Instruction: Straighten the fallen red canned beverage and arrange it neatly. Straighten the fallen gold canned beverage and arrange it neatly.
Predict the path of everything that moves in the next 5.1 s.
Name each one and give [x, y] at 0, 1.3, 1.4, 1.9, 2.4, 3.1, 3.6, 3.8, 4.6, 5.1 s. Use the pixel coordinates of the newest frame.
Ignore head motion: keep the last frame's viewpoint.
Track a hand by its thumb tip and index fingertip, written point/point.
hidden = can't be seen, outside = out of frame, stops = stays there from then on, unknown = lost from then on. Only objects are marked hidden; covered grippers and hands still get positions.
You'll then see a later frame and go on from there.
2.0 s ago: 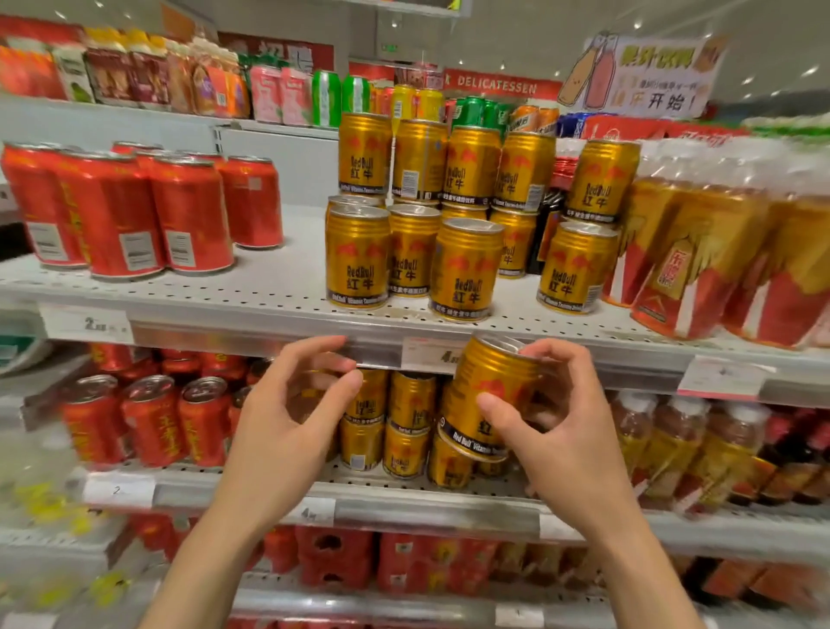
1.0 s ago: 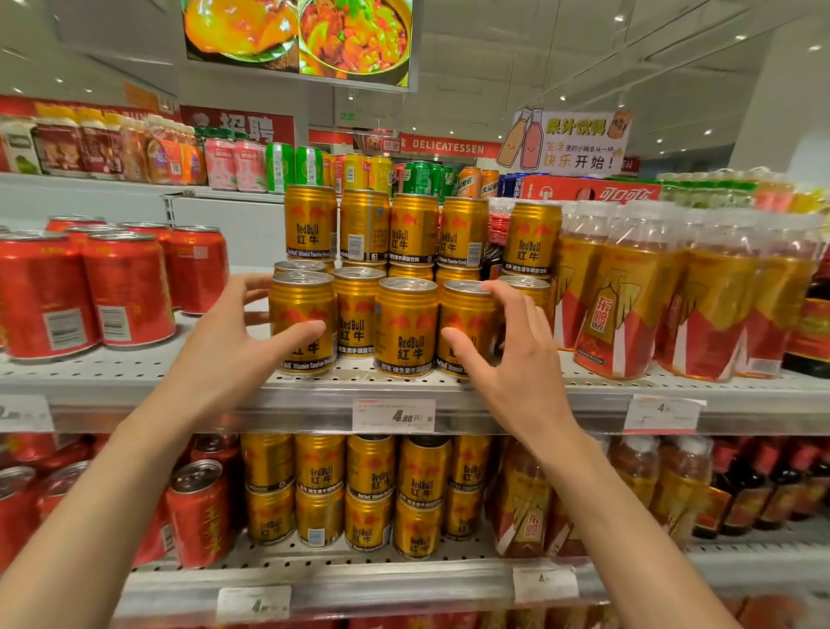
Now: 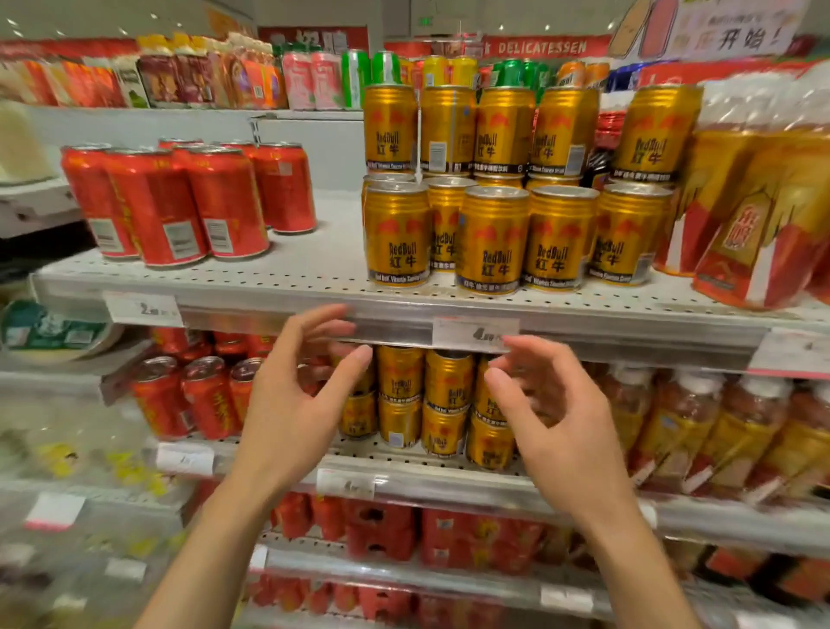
red Wanglaoji can: [228, 202] [228, 202] [228, 202] [228, 202] [228, 202] [228, 202] [216, 204] [201, 204] [198, 206] [191, 204]
left hand: [365, 351]/[350, 312] [36, 205]/[54, 162] [41, 183]/[61, 131] [94, 172]/[117, 132] [89, 165]/[107, 125] [61, 165]/[105, 126] [118, 170]/[157, 148] [105, 167]/[156, 149] [98, 164]/[153, 147] [98, 163]/[156, 138]
right hand: [493, 378]/[500, 347] [128, 180]/[156, 158] [98, 167]/[139, 135] [75, 174]/[135, 145] [74, 173]/[133, 144] [111, 117]/[166, 108] [192, 172]/[189, 144] [158, 172]/[188, 129] [184, 195]/[187, 149] [234, 117]/[255, 118]

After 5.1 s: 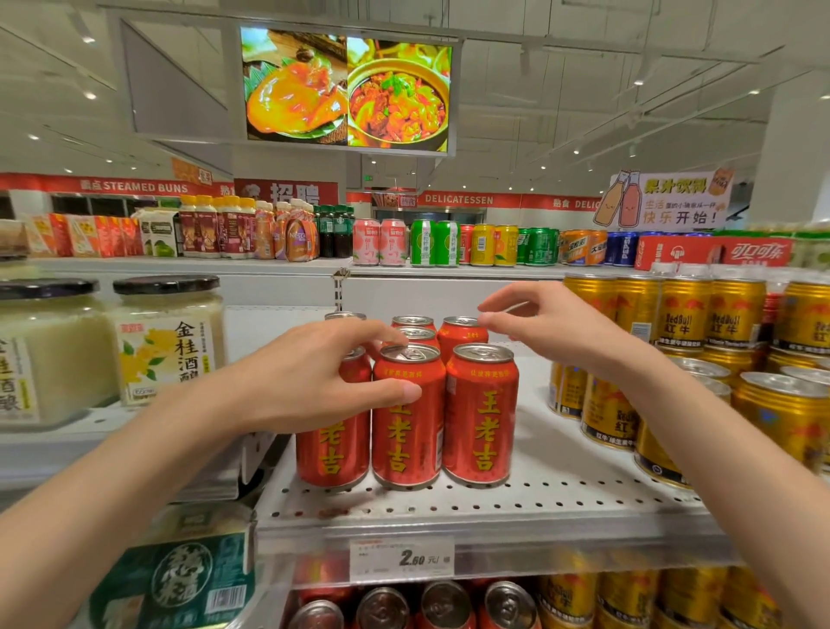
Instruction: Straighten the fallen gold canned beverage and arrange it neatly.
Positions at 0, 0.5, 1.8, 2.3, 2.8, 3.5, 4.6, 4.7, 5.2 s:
red Wanglaoji can: [462, 337] [481, 335] [546, 411] stops
red Wanglaoji can: [344, 322] [344, 322] hidden [347, 335] [351, 340] [344, 341] stops
red Wanglaoji can: [412, 323] [412, 323] [412, 323] [412, 323] [412, 323] [411, 327] [467, 345] stops
left hand: [423, 386]/[418, 339] [422, 388]/[418, 340] [399, 319]/[400, 316] [374, 331]/[357, 310] [376, 333]/[366, 324] [378, 332]/[376, 330] [393, 337]/[391, 340] [399, 336]/[396, 339] [444, 399]/[430, 342]
right hand: [476, 311]/[476, 307] [464, 321]/[472, 305] [475, 341]/[466, 324] [453, 360]/[445, 347] [453, 357]/[445, 346] [394, 314]/[409, 316] [438, 325]/[448, 332] [448, 308]/[452, 316] [531, 407]/[512, 330]

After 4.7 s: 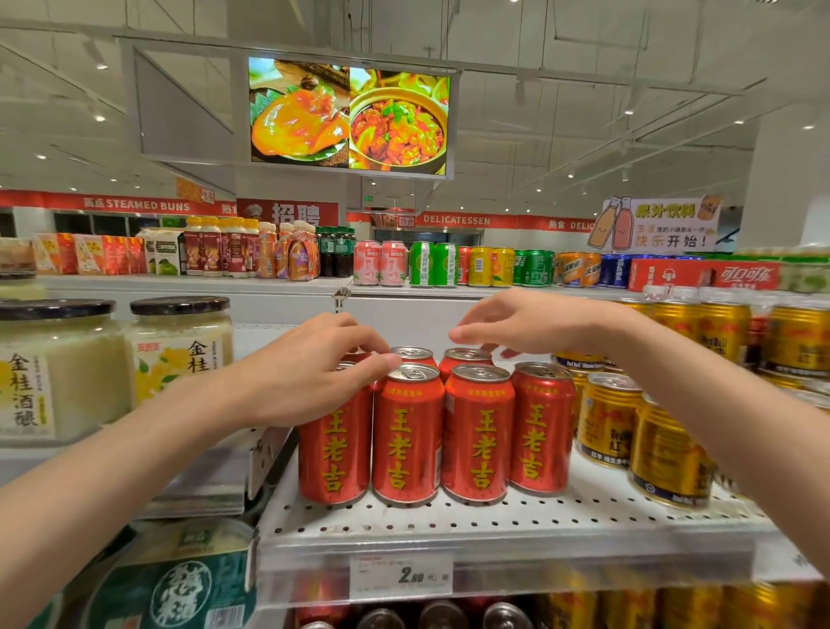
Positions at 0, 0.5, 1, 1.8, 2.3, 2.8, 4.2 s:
gold Red Bull can: [610, 419] [610, 419] [610, 419] [610, 419] [610, 419] [610, 419] [631, 449]
gold Red Bull can: hidden hidden hidden [611, 412] [611, 412] [611, 412] [617, 394]
left hand: [401, 356]/[397, 358] [443, 417]/[430, 361] [422, 407]/[406, 360] outside [781, 615]/[763, 569] [746, 462]/[680, 391] [731, 471]/[651, 384]
right hand: [447, 329]/[450, 336] [527, 425]/[508, 350] [540, 430]/[541, 355] outside outside outside [633, 392]/[617, 381]

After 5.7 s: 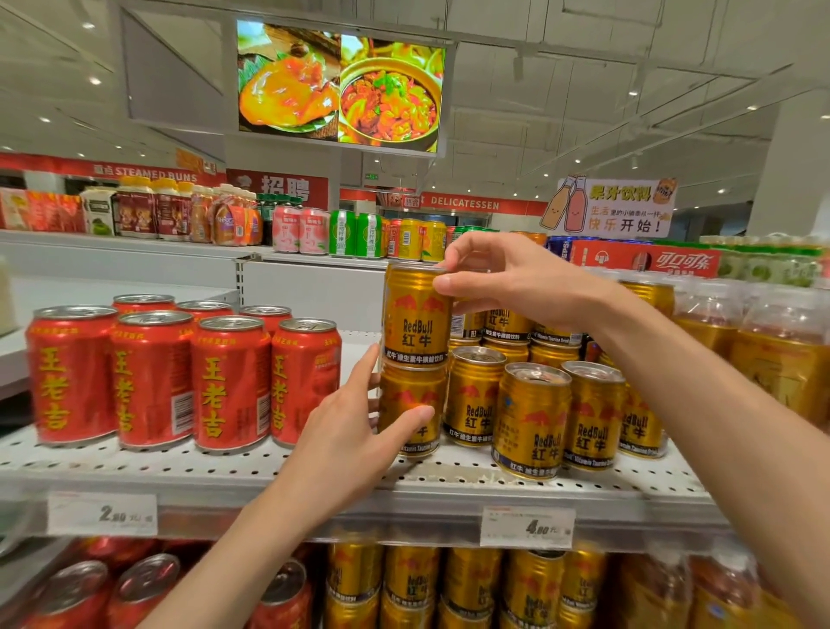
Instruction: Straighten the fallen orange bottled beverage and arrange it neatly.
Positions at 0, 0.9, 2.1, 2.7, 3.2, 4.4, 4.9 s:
gold Red Bull can: [532, 420] [532, 420] [550, 413] [548, 419] [548, 419] hidden [552, 411]
gold Red Bull can: [643, 415] [643, 415] [643, 415] hidden hidden [668, 417] [666, 420]
left hand: [433, 406]/[395, 328] [418, 398]/[380, 331] [484, 408]/[504, 352] [426, 419]/[381, 361] [426, 425]/[384, 346] [655, 427]/[624, 357] [582, 411]/[546, 361]
right hand: [441, 284]/[445, 277] [534, 357]/[514, 336] [548, 410]/[538, 359] [464, 396]/[475, 354] [484, 393]/[481, 351] [653, 416]/[624, 340] [626, 414]/[602, 353]

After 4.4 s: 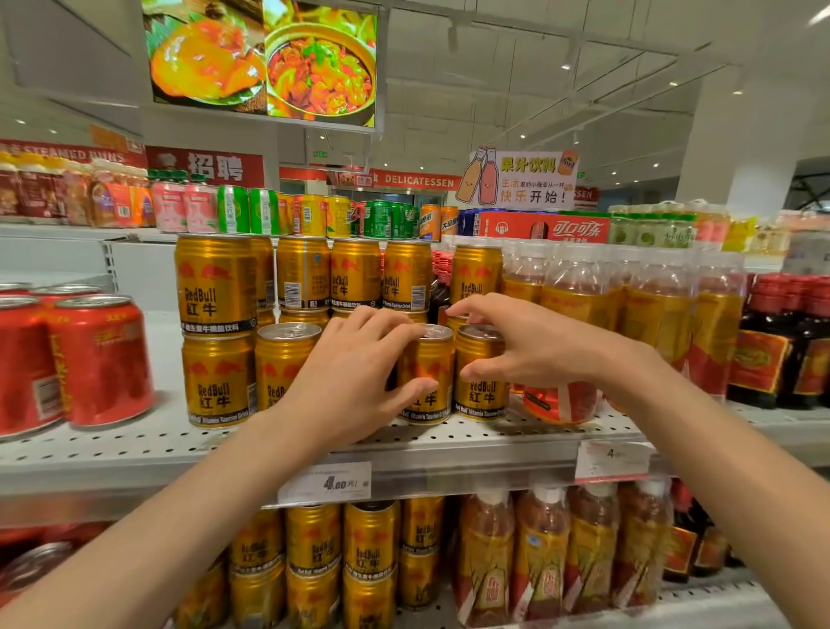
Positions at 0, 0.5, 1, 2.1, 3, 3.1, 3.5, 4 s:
orange Dongpeng drink bottle: [575, 331] [575, 331] [575, 331] [575, 331] [575, 331] [575, 331] [564, 336] [555, 336]
orange Dongpeng drink bottle: hidden hidden hidden [614, 327] [614, 327] [614, 327] [598, 327] [595, 328]
left hand: [442, 380]/[433, 317] [367, 369]/[357, 324] [342, 375]/[336, 326] [510, 550]/[506, 520] [596, 330]/[569, 286] [595, 303]/[565, 246] [607, 278]/[594, 234] [619, 284]/[572, 241]
right hand: [456, 371]/[442, 301] [418, 369]/[416, 314] [431, 380]/[442, 326] [624, 552]/[614, 533] [678, 304]/[670, 292] [663, 271]/[655, 258] [608, 253]/[591, 246] [608, 252]/[593, 243]

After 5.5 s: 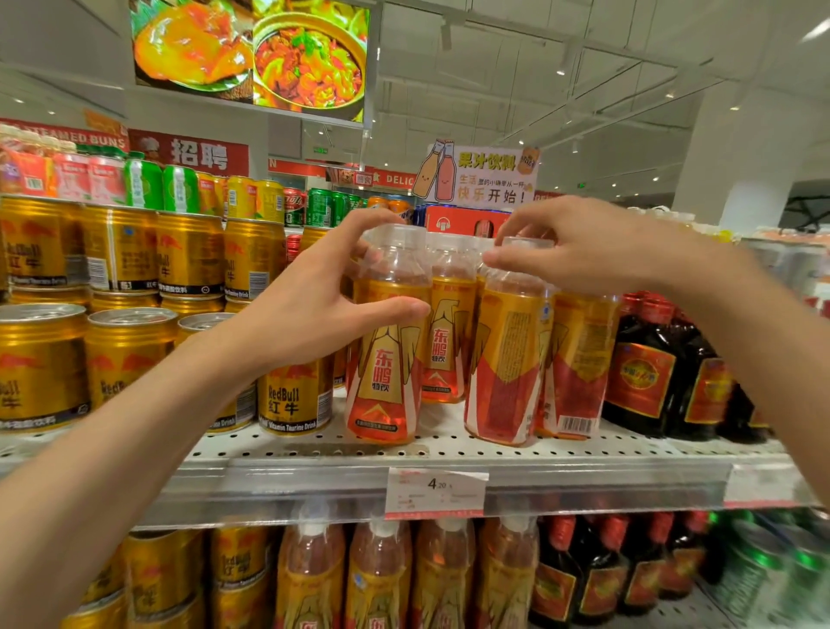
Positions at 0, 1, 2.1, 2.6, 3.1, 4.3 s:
orange Dongpeng drink bottle: [388, 340] [388, 340] [400, 350] [400, 350] [400, 350] [404, 334]
orange Dongpeng drink bottle: [510, 345] [462, 338] [474, 342] stops
orange Dongpeng drink bottle: [578, 346] [578, 346] [579, 346] [552, 346] [540, 345] [539, 342]
left hand: [428, 302]/[404, 207] [416, 308]/[401, 206] [508, 299]/[486, 226] [503, 296]/[479, 227] [503, 298]/[481, 225] [435, 376]/[354, 284]
right hand: [482, 253]/[490, 247] [477, 254]/[452, 231] [548, 279]/[558, 235] [544, 310]/[583, 245] [531, 354]/[567, 305] [527, 361]/[559, 313]

